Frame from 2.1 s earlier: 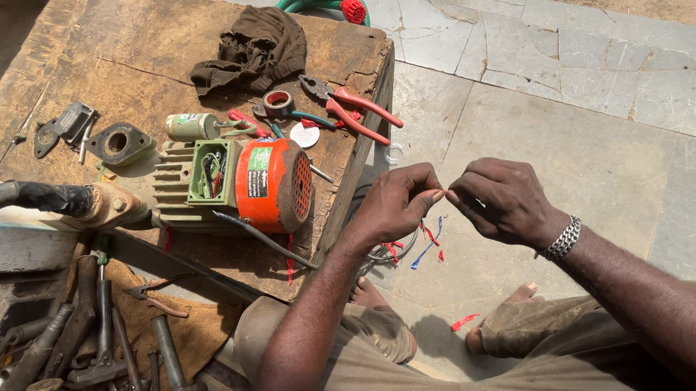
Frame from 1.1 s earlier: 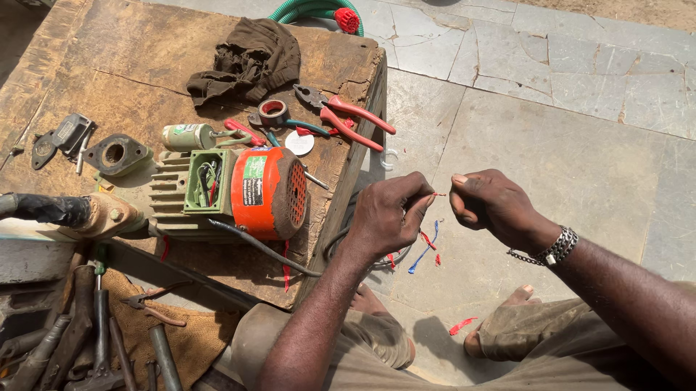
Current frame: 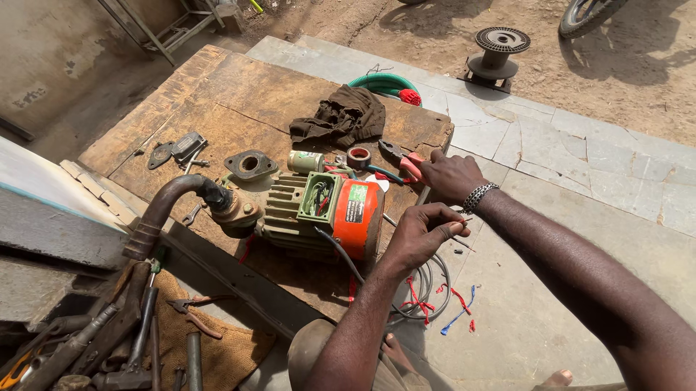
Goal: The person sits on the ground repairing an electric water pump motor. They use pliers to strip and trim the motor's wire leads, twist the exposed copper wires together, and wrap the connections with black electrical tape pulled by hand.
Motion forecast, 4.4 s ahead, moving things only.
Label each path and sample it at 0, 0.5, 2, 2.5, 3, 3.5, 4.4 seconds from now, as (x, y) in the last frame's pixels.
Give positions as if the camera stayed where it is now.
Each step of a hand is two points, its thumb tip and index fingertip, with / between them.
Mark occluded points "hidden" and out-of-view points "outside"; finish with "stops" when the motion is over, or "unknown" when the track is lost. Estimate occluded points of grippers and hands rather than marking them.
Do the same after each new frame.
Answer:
red-handled pliers: (409, 163) (534, 222) (532, 277) (532, 243) (529, 254) (540, 244) (539, 246)
black motor cable with wire leads: (459, 224) (458, 225) (470, 243) (466, 234) stops
left hand: (461, 225)/(462, 224) (461, 224)/(461, 228) (469, 240)/(462, 241) stops
right hand: (418, 195)/(421, 173) (549, 264)/(519, 227) (551, 298)/(532, 289) (542, 257)/(541, 242) (541, 282)/(544, 264) (543, 267)/(548, 247) (549, 261)/(554, 246)

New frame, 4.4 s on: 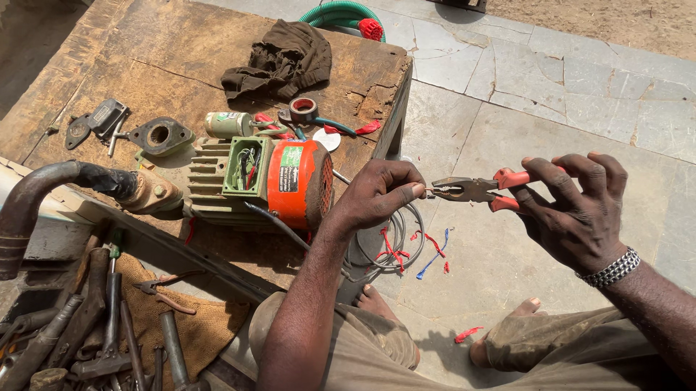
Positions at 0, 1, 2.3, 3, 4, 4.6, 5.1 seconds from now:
red-handled pliers: (499, 191) (497, 187) (502, 186) (499, 193) (488, 177) (481, 168) (483, 166)
black motor cable with wire leads: (421, 190) (415, 183) (424, 185) (424, 190) (427, 193) (448, 196) (404, 157)
left hand: (421, 190)/(419, 194) (413, 183)/(411, 188) (421, 187)/(420, 190) (423, 192)/(425, 192) (435, 181)/(433, 197) (468, 199)/(455, 200) (411, 167)/(411, 163)
right hand: (511, 206)/(515, 191) (499, 222)/(504, 190) (504, 223)/(506, 197) (514, 205)/(520, 196) (471, 220)/(465, 199) (470, 198)/(466, 175) (504, 201)/(478, 171)

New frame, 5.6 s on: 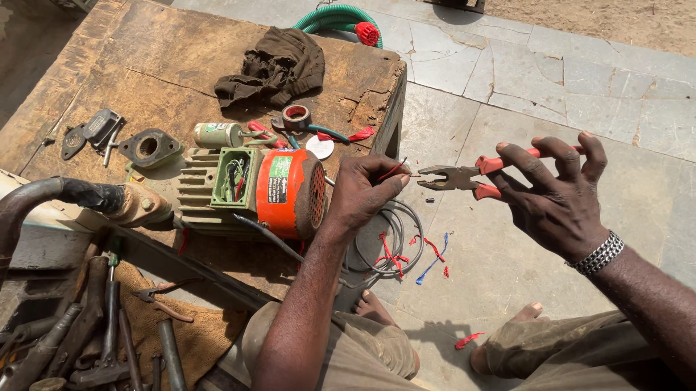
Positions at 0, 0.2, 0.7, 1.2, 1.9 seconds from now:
right hand: (502, 186)/(489, 175) (497, 191)/(492, 180) (497, 209)/(495, 194) (488, 232)/(484, 202) (500, 207)/(502, 194)

